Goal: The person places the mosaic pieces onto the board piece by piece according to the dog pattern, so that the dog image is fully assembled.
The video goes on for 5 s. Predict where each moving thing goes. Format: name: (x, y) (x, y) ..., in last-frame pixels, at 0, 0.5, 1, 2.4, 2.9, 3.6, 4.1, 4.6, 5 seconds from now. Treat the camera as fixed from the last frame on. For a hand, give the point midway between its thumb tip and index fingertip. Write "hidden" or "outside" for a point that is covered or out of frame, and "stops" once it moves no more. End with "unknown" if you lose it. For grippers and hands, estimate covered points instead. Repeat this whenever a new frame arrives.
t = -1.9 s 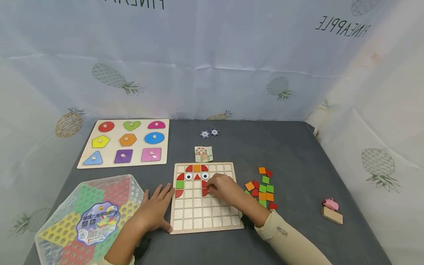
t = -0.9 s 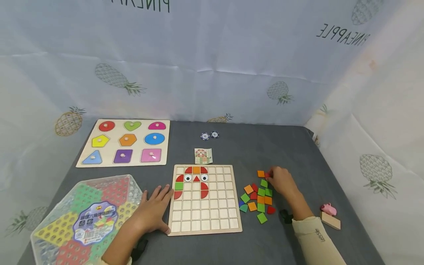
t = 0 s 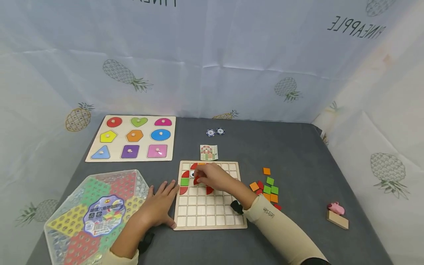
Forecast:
red quarter-circle tile: (260, 185) (260, 185) (260, 185) (242, 177) (193, 190) stops
right hand: (196, 180) (192, 183) (207, 177) (241, 180) (192, 190) (190, 191) (197, 187) (248, 184) (250, 189)

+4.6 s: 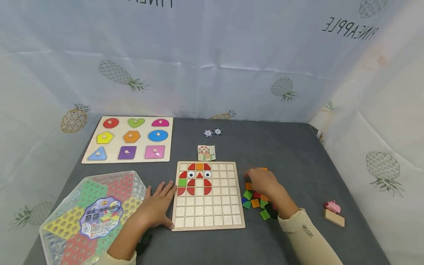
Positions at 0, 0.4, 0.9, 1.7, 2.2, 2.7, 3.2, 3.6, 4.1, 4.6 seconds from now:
orange square tile: (249, 186) (249, 186) (207, 189) (199, 191) stops
green square tile: (248, 195) (248, 195) hidden hidden hidden (241, 192) (199, 201) stops
right hand: (247, 184) (249, 188) (206, 188) (200, 193) (238, 192) (237, 196) (198, 203) (198, 204) (245, 180) (268, 184)

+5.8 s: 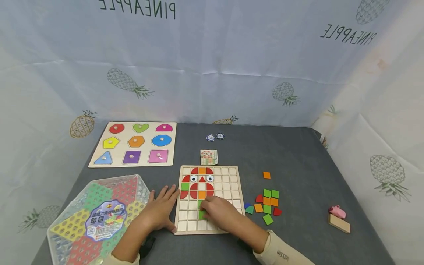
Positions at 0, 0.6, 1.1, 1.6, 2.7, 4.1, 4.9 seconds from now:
green square tile: (267, 193) (267, 193) (267, 193) (256, 189) (202, 225) stops
orange square tile: (266, 175) (266, 175) (266, 175) (266, 175) (266, 175) (266, 175) (230, 187)
right hand: (201, 217) (207, 215) (265, 193) (253, 193) (199, 230) (241, 183) (229, 190)

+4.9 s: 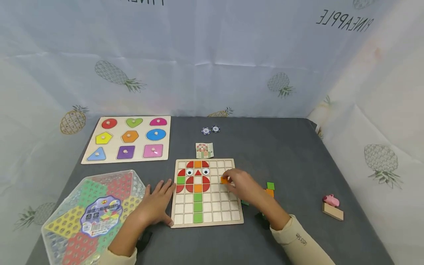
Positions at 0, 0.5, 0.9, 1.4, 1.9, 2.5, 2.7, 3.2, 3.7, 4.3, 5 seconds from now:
orange square tile: (225, 180) (208, 198) stops
orange square tile: (254, 200) (254, 200) (254, 200) (254, 201) (243, 197) (207, 208) stops
orange square tile: (262, 193) (262, 193) (262, 193) (262, 193) (262, 193) (262, 193) (262, 193) (262, 193) (262, 193) (263, 194) (216, 196)
right hand: (225, 184) (205, 201) (210, 202) (254, 205) (240, 202) (205, 211) (212, 206) (255, 199) (264, 195) (263, 196) (214, 197)

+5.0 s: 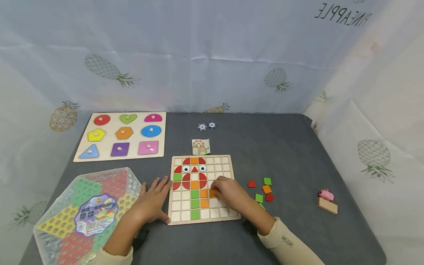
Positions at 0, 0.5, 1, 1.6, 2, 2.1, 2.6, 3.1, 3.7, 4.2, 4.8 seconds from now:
orange square tile: (267, 189) (266, 190) (266, 190) (216, 203) stops
teal quarter-circle tile: (243, 197) (243, 197) (243, 197) (243, 197) (243, 197) (243, 197) (243, 197) (243, 197) (242, 199) (223, 191) (220, 194)
right hand: (211, 194) (250, 182) (264, 190) (213, 205) (212, 207) (212, 207) (236, 190) (247, 198) (243, 204) (224, 194) (220, 196)

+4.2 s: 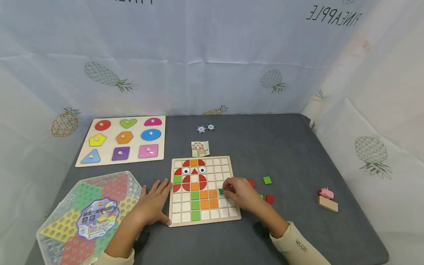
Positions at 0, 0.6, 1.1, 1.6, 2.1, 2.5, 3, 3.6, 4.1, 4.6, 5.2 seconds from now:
green square tile: (267, 180) (267, 180) (267, 180) (267, 182) (238, 192) (224, 204) stops
green square tile: (259, 198) (259, 198) (259, 198) (259, 198) (259, 198) (259, 198) (259, 198) (259, 198) (259, 200) (251, 196) (226, 214)
right hand: (224, 194) (220, 196) (240, 187) (268, 185) (237, 195) (222, 210) (222, 210) (226, 208) (260, 205) (251, 202) (226, 219)

